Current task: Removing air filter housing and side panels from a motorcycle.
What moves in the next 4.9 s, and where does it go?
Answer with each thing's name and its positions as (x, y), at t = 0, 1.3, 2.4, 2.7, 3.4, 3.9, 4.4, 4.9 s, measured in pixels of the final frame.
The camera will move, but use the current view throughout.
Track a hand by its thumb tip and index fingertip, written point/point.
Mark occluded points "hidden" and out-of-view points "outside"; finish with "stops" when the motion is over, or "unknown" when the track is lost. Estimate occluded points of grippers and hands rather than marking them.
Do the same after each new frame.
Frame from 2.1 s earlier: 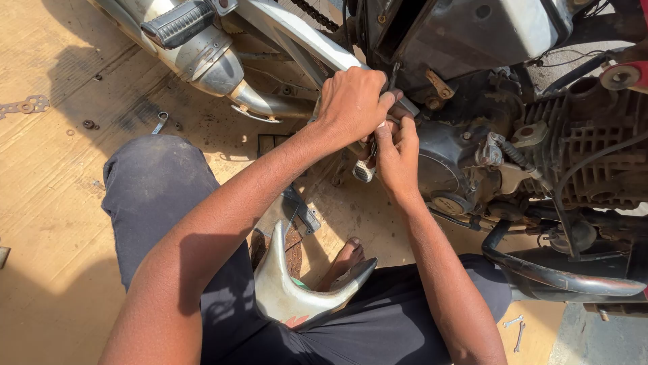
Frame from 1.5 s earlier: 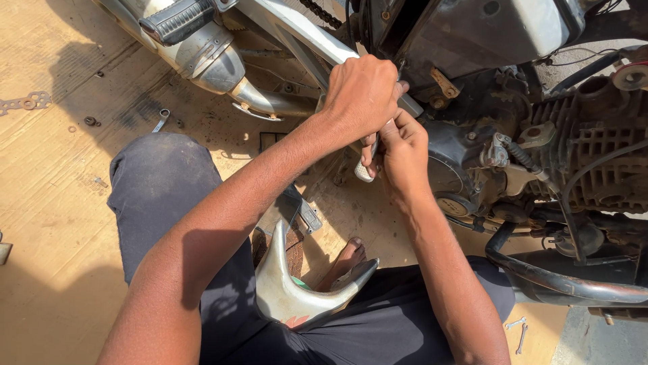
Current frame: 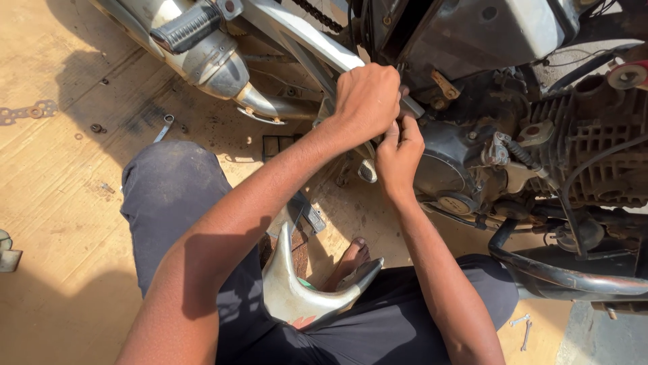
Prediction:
small steel spanner: (397, 105) (394, 105) (377, 81) (379, 81) hidden hidden (364, 78) (363, 77)
left hand: (395, 93)/(383, 98) (405, 94)/(386, 100) (386, 76)/(378, 74) (391, 76)/(388, 57) (375, 86)/(387, 68) (378, 83)/(387, 65) (393, 71)/(378, 69) (374, 83)/(379, 66)
right hand: (393, 119)/(389, 115) (395, 112)/(380, 120) (365, 138)/(344, 151) (356, 142)/(340, 156) (328, 175)/(330, 165) (324, 185)/(329, 178) (323, 172)/(327, 165) (327, 182)/(336, 173)

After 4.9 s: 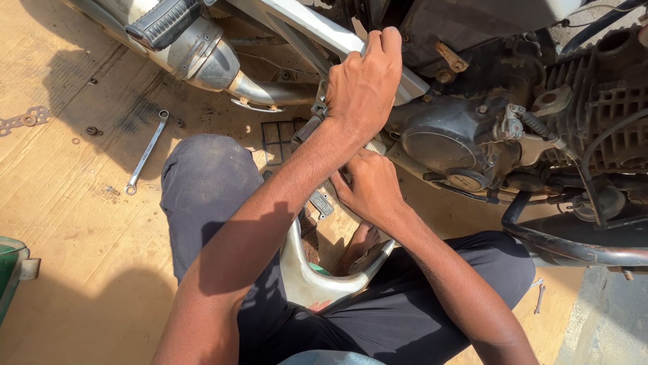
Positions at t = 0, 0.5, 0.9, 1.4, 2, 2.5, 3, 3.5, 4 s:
small steel spanner: (365, 62) (363, 61) (360, 55) (355, 47) (354, 52) (357, 78) (351, 63) (349, 55) (347, 62)
left hand: (377, 67)/(382, 49) (381, 55)/(381, 51) (379, 64)/(390, 43) (371, 46)/(381, 44) (364, 56)/(384, 42) (375, 59)/(385, 54) (366, 57)/(384, 43) (377, 47)/(376, 43) (366, 58)/(382, 43)
right hand: (335, 177)/(342, 167) (325, 178)/(332, 169) (330, 186)/(341, 180) (322, 189)/(325, 174) (330, 210)/(324, 187) (337, 211)/(320, 182) (339, 210)/(322, 181) (336, 206)/(320, 176) (334, 204)/(318, 176)

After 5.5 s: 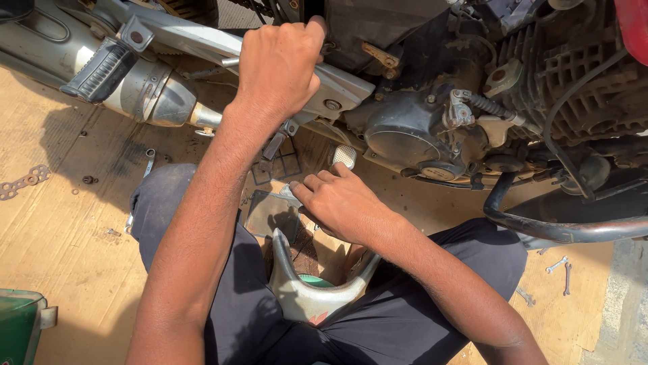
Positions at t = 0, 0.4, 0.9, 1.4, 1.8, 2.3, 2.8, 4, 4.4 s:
small steel spanner: (277, 55) (288, 80) (285, 84) (283, 84) (281, 82) (280, 84) stops
left hand: (307, 52)/(304, 45) (308, 68)/(307, 54) (305, 69)/(299, 49) (304, 69)/(301, 45) (295, 70)/(297, 48) (292, 73)/(293, 52) (295, 72)/(291, 57) (287, 77)/(289, 42) (288, 76)/(289, 50)
right hand: (318, 210)/(300, 186) (316, 211)/(299, 187) (356, 116)/(399, 86) (364, 88)/(386, 55) (376, 79)/(384, 52) (363, 80)/(376, 52) (369, 84)/(371, 64) (377, 87)/(378, 56) (365, 94)/(377, 63)

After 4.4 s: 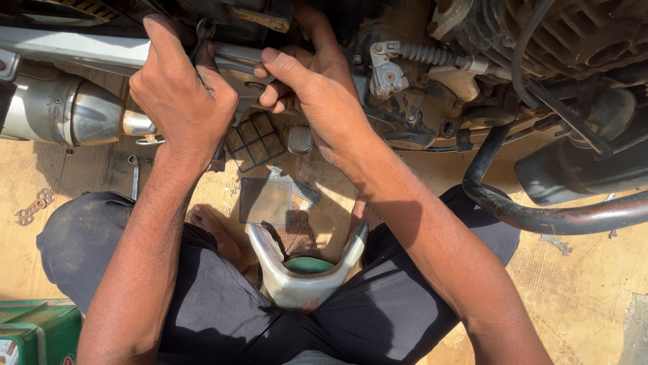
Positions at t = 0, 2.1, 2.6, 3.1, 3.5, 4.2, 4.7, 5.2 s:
small steel spanner: (184, 79) hidden hidden hidden (173, 83) (259, 107) (271, 103) (272, 105)
left hand: (194, 60)/(170, 30) (205, 120)/(201, 123) unknown
right hand: (271, 58)/(295, 4) (244, 74)/(234, 90) unknown

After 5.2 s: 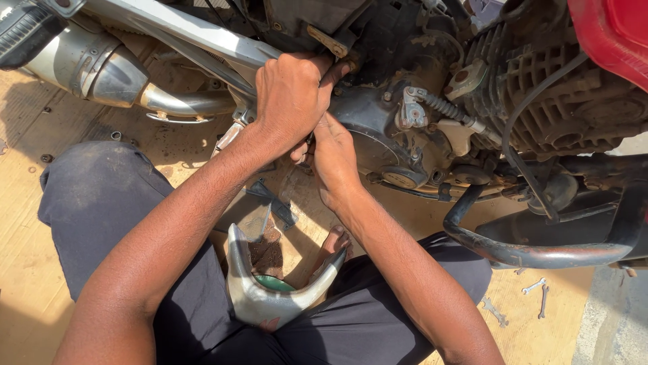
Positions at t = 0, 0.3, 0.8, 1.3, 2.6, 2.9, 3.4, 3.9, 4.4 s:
small steel spanner: (326, 112) (300, 119) (251, 124) (157, 79) hidden (189, 191) (216, 182) (208, 173) (199, 174)
left hand: (346, 69)/(323, 80) (346, 66)/(321, 82) (334, 99)/(312, 101) (266, 54)/(256, 63) (232, 192)/(234, 190) (208, 196)/(220, 187) (239, 183)/(235, 178) (221, 178)/(220, 170) (262, 190)/(272, 173)
right hand: (317, 110)/(296, 118) (323, 110)/(300, 130) (304, 129)/(287, 146) (292, 112)/(282, 127) (304, 211)/(297, 177) (306, 214)/(303, 183) (312, 219)/(304, 189) (308, 219)/(306, 196) (307, 214)/(305, 187)

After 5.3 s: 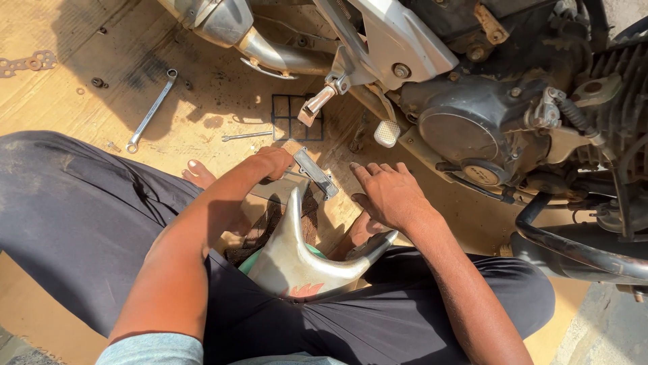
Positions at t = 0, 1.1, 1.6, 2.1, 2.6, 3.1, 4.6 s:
grey mesh air filter screen: (281, 185) outside outside outside outside outside hidden
left hand: (277, 168)/(286, 165) outside outside outside outside outside outside
right hand: (357, 199)/(359, 165) (378, 119)/(448, 68) (362, 123)/(428, 62) (360, 128)/(416, 68) (354, 142)/(388, 78) (350, 147)/(369, 78) (355, 164)/(345, 107)

